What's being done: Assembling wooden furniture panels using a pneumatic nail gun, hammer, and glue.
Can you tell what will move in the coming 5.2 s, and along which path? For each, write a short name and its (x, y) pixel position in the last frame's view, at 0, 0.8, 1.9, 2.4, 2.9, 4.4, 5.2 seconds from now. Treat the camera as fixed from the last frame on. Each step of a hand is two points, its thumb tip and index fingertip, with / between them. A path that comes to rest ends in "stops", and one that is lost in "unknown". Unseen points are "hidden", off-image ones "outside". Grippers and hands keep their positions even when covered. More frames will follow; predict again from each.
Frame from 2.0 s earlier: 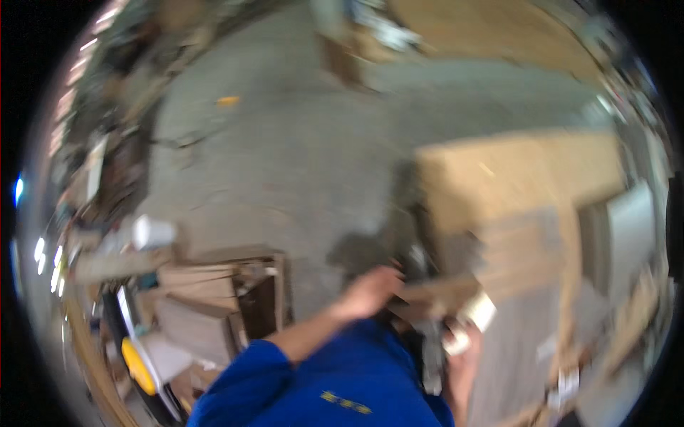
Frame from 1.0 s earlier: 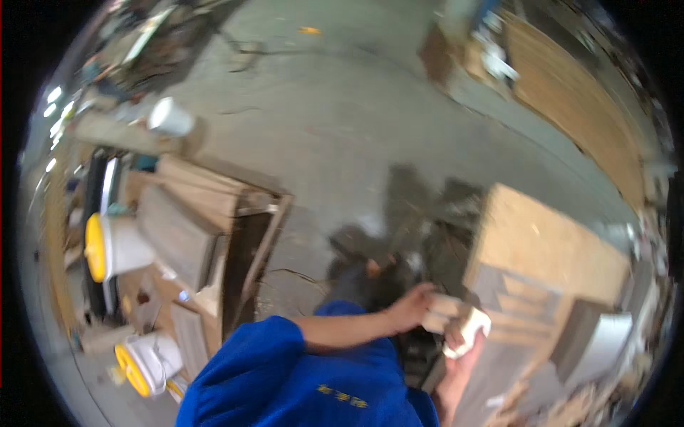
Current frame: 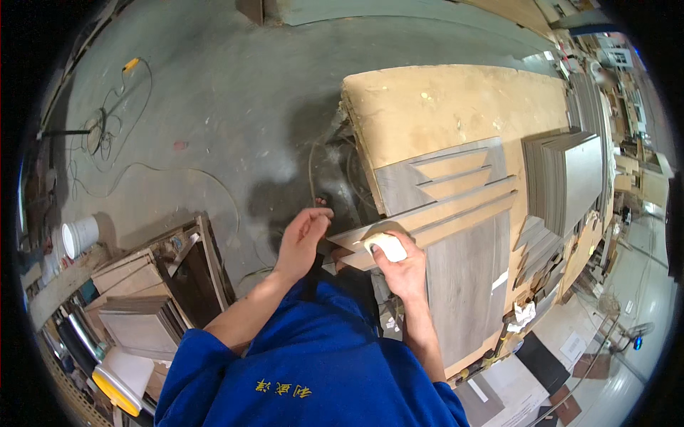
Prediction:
white glue squeeze bag: (387, 247) (448, 222) (516, 198) (429, 266) (391, 270) (517, 214) (454, 204)
left hand: (325, 219)/(330, 212) (393, 116)/(390, 95) (386, 117)/(387, 96) (389, 116)/(393, 94) (394, 117)/(393, 97) (384, 118)/(389, 94) (388, 120)/(391, 97)
right hand: (375, 248)/(384, 235) (441, 219)/(443, 214) (513, 192)/(513, 192) (426, 265)/(429, 253) (380, 267)/(384, 262) (517, 207)/(513, 210) (446, 198)/(446, 198)

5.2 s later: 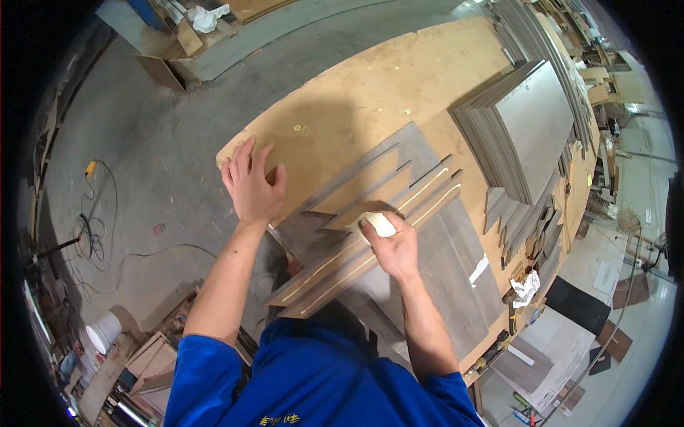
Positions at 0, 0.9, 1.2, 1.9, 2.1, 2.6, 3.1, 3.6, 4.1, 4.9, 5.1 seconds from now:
white glue squeeze bag: (377, 224) (428, 183) (432, 196) (379, 192) (400, 178) (419, 163) (397, 331) (448, 351) (526, 330) (518, 316) (519, 317)
left hand: (277, 169)/(269, 146) (279, 170)/(270, 146) (278, 169)/(268, 147) (280, 169)/(271, 146) (280, 169)/(272, 147) (280, 168)/(271, 145) (280, 164)/(271, 141) (239, 167)/(238, 154) (368, 310)/(362, 294) (413, 318)/(410, 306) (422, 316)/(421, 305)
right hand: (363, 224)/(367, 220) (421, 175)/(423, 178) (424, 188)/(428, 189) (368, 189)/(371, 190) (390, 172)/(391, 177) (412, 158)/(415, 160) (422, 313)/(397, 300) (441, 355)/(451, 341) (521, 330)/(525, 326) (512, 321)/(517, 319) (513, 322)/(519, 319)

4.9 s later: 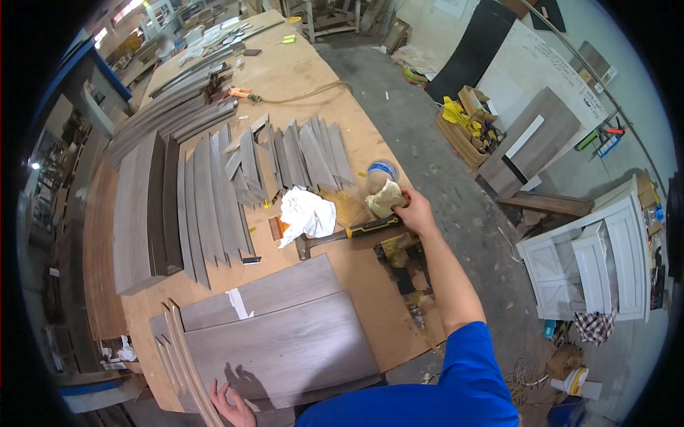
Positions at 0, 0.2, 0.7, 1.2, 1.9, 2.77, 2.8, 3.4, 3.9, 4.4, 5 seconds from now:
long mitered wood strip: (193, 365) (193, 365) (193, 365) (193, 365) (191, 356) (268, 337) (266, 335) (281, 326) (279, 323) (264, 329) (255, 331)
left hand: (232, 392)/(227, 387) (233, 386)/(228, 381) (234, 387)/(229, 381) outside outside (232, 357)/(221, 336) (232, 357)/(222, 336) (240, 356)/(233, 336) (240, 351)/(234, 331) (237, 346)/(232, 328) (194, 342)/(194, 340)
right hand: (394, 208)/(400, 194) (397, 206)/(401, 191) (406, 275)/(407, 265) (282, 375)/(278, 368) (204, 378)/(202, 378) (288, 349)/(275, 331) (285, 349)/(272, 331) (346, 302)/(353, 287) (347, 298)/(355, 287) (355, 294)/(361, 287) (362, 288)/(369, 279)

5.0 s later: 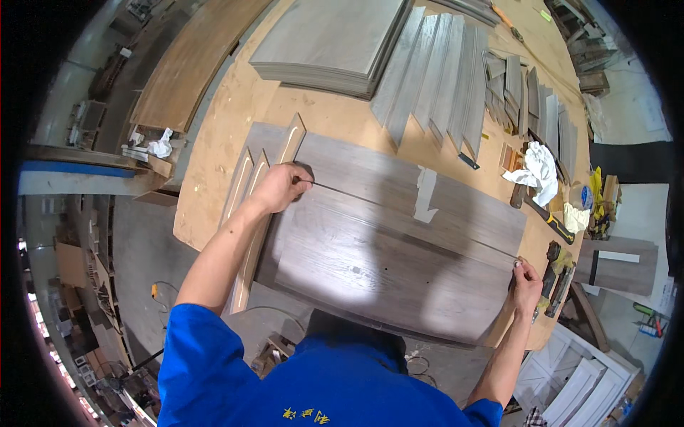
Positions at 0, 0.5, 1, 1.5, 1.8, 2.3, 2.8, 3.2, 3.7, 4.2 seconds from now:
short mitered wood strip: (236, 190) (236, 190) (236, 190) (288, 204) (441, 302) (507, 288) (508, 280) (506, 280) stops
left hand: (309, 186)/(307, 182) (314, 184)/(313, 181) (233, 238)/(226, 221) (263, 258)/(263, 248) (377, 326)/(388, 313) (489, 269)/(506, 251) (484, 269)/(500, 250) stops
right hand: (517, 264)/(520, 260) (520, 261)/(521, 257) (497, 308)/(507, 300) (377, 279)/(388, 258) (459, 294)/(459, 275) (492, 289)/(511, 283) (491, 282)/(508, 277) stops

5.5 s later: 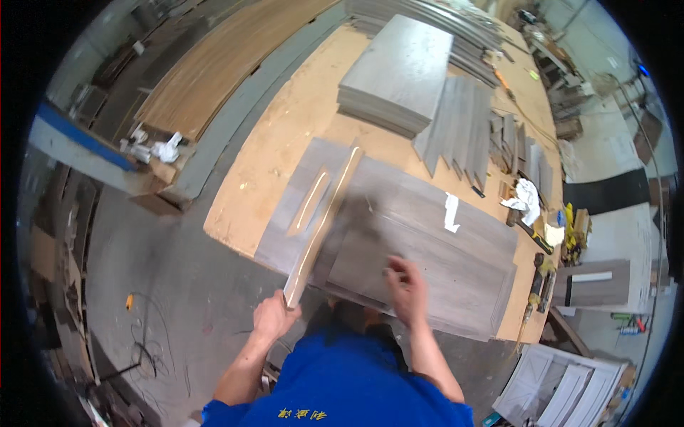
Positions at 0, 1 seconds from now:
long mitered wood strip: (323, 222) (421, 307)
left hand: (301, 310)/(282, 303) (395, 305)/(426, 300)
right hand: (390, 273)/(393, 258) (461, 324)/(454, 322)

